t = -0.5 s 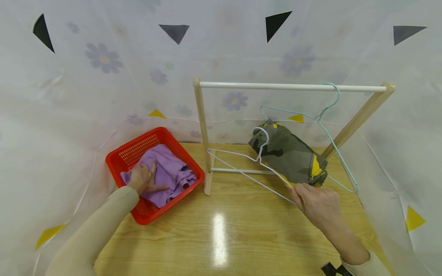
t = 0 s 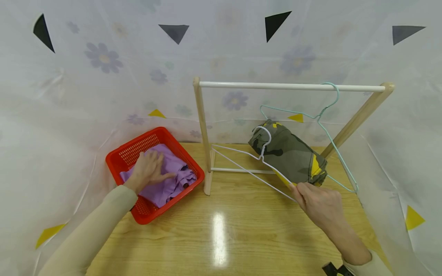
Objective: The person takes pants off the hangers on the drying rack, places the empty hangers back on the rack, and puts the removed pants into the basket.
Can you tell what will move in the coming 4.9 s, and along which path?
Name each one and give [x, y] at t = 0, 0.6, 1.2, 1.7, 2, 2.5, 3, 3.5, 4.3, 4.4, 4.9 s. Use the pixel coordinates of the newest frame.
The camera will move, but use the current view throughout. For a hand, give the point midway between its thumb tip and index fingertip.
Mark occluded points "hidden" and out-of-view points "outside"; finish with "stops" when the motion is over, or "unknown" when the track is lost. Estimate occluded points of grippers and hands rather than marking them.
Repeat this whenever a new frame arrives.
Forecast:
lavender clothes hanger: [258, 162] [260, 161] [260, 160] [260, 159] [262, 158] [262, 151] [261, 140] [256, 130] [241, 115] [241, 114] [234, 117]
left hand: [169, 166] [186, 152] [203, 142] [207, 140] stops
right hand: [303, 197] [304, 197] [303, 194] [303, 194] [303, 193] [305, 188] [303, 181] [295, 169] [277, 149] [275, 148] [266, 147]

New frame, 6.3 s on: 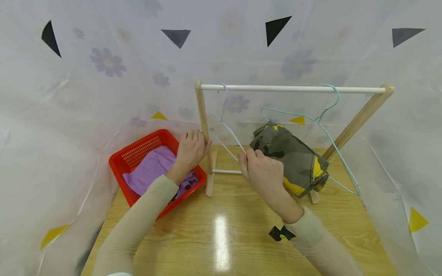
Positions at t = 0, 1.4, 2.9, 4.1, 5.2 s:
green and yellow camouflage pants: [291, 156] [291, 156] [291, 159] [299, 165] [303, 168]
right hand: [248, 159] [322, 148] [344, 151] [351, 149] [363, 147]

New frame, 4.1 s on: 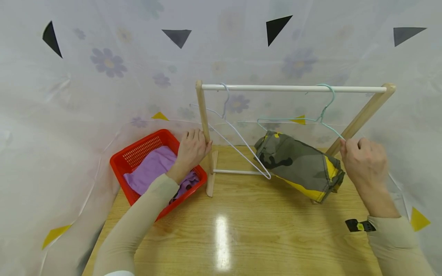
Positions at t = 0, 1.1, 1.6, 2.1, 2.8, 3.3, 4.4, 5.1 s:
teal clothes hanger: [320, 122] [327, 120] [332, 119] [325, 136] [320, 155] [312, 170] [304, 187] [293, 188]
green and yellow camouflage pants: [300, 165] [304, 167] [307, 164] [302, 181] [299, 193] [296, 208] [290, 220] [280, 220]
right hand: [353, 148] [364, 147] [371, 147] [365, 165] [358, 181] [353, 192] [342, 207] [333, 207]

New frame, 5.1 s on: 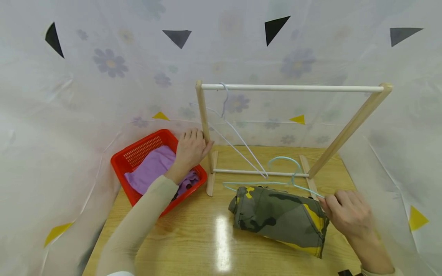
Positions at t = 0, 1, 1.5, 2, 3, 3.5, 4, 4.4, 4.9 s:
teal clothes hanger: [291, 186] [274, 176] [268, 178] [259, 181] [255, 182] [258, 183] stops
green and yellow camouflage pants: [279, 218] [265, 210] [263, 213] [260, 211] [260, 207] [259, 209] [261, 216] stops
left hand: [208, 140] [233, 194] [260, 204] [263, 204] [257, 206] [257, 198] [262, 209] [258, 209] [259, 206]
right hand: [331, 205] [315, 198] [310, 198] [302, 199] [295, 197] stops

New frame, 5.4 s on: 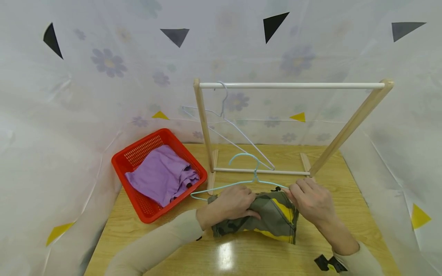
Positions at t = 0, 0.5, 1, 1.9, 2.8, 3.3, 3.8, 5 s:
teal clothes hanger: [256, 182] [257, 180] [257, 179] [258, 172] [265, 165] [266, 165] [269, 165] [266, 166]
green and yellow camouflage pants: [259, 214] [257, 206] [257, 204] [260, 206] [260, 210] [261, 211] [256, 208] [264, 218]
left hand: [257, 211] [253, 202] [251, 195] [253, 197] [253, 204] [252, 203] [242, 197] [243, 209]
right hand: [295, 194] [293, 195] [290, 197] [292, 190] [297, 186] [298, 186] [300, 186] [301, 184]

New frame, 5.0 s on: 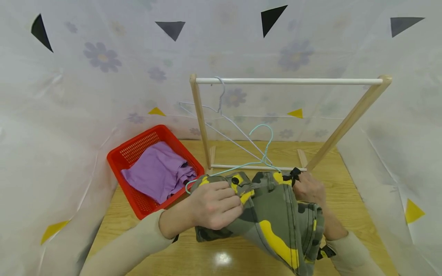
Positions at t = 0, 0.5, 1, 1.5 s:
teal clothes hanger: [263, 163] [267, 162] [277, 163] [284, 165]
green and yellow camouflage pants: [261, 215] [254, 217] [223, 202] [199, 187]
left hand: [240, 206] [226, 206] [202, 194] [180, 181]
right hand: [299, 180] [297, 182] [304, 183] [311, 185]

